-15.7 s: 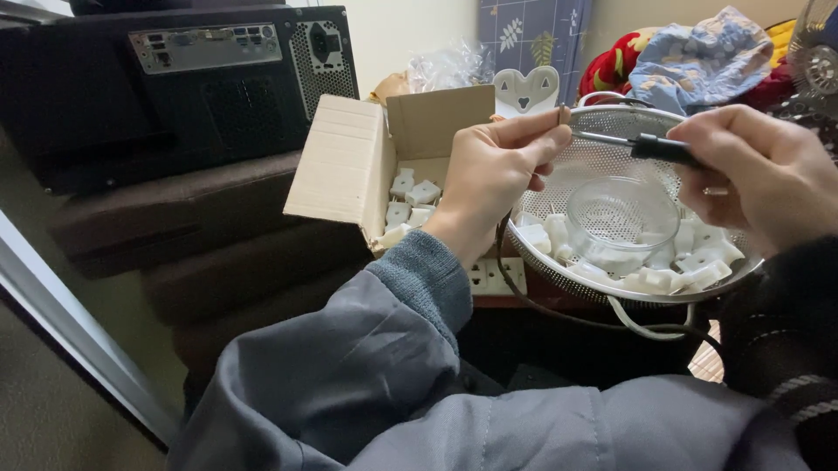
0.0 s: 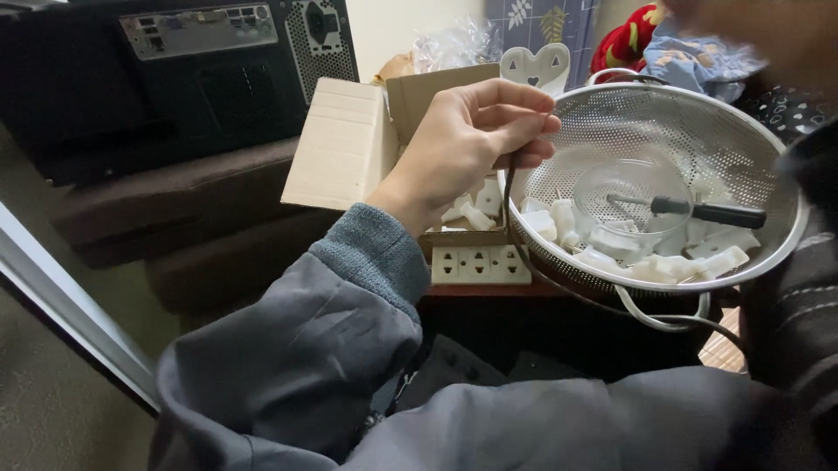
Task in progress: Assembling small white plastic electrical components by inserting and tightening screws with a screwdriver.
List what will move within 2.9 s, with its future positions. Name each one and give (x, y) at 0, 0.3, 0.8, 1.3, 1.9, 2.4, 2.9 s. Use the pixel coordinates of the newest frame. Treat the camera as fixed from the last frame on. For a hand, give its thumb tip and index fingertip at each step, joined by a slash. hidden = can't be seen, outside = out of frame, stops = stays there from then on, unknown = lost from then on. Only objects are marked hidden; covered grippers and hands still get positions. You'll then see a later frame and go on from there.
left hand: (540, 125)/(550, 111) (542, 118)/(553, 103) (551, 127)/(559, 115) (547, 138)/(553, 130) (558, 146)/(566, 138) (566, 155)/(571, 148) (552, 159)/(568, 153)
right hand: (650, 35)/(646, 38) (602, 149)/(595, 134) (595, 150)/(593, 144) (595, 164)/(589, 157) (597, 158)/(595, 173) (594, 148)/(586, 144) (597, 152)/(601, 174)

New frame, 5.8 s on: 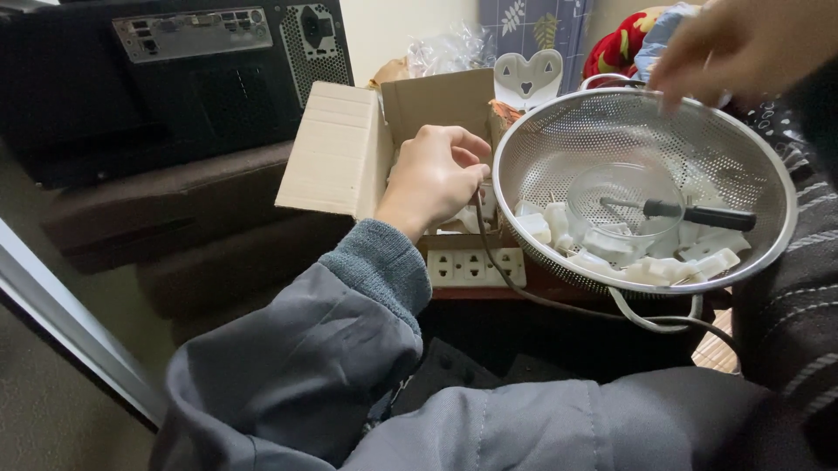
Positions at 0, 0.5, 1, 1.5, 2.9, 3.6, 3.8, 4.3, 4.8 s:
left hand: (480, 172)/(487, 157) (479, 160)/(487, 160) (471, 129)/(482, 125) (470, 138)/(483, 130) (473, 141)/(485, 134) (477, 142)/(489, 131) (491, 126)/(503, 113) (522, 115)/(538, 98) (523, 117)/(539, 100)
right hand: (673, 131)/(662, 122) (626, 254)/(605, 225) (618, 207)/(630, 196) (627, 215)/(623, 201) (632, 215)/(600, 215) (621, 229)/(607, 240) (621, 225)/(601, 240) (624, 225)/(609, 234) (629, 228)/(614, 236)

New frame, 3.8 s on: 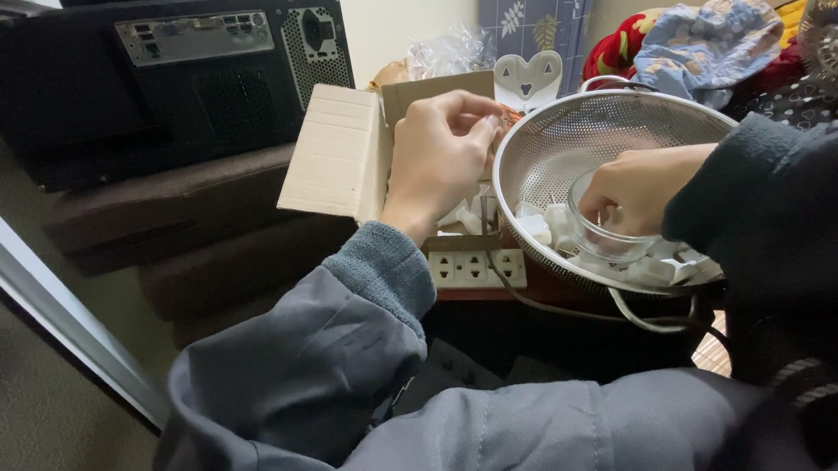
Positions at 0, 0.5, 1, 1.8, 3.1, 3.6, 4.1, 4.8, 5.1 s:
white plastic plug housing: hidden hidden hidden (615, 209) (632, 181) (631, 133) (620, 127) (628, 139) (630, 143)
small metal plug pin: hidden hidden hidden hidden hidden (576, 116) (577, 114) (565, 103) (570, 104)
left hand: (490, 127)/(502, 115) (520, 116)/(536, 99) (521, 119)/(537, 102) (524, 121)/(540, 102) (527, 127)/(546, 110) (561, 114)/(559, 129) (586, 136)/(576, 124) (559, 119)/(557, 119) (561, 127)/(561, 114)
right hand: (619, 226)/(599, 240) (622, 225)/(607, 235) (627, 229)/(612, 237) (624, 227)/(602, 230) (618, 207)/(602, 207) (592, 111)/(590, 112) (583, 96)/(586, 118) (583, 107)/(576, 119) (583, 109)/(579, 132)

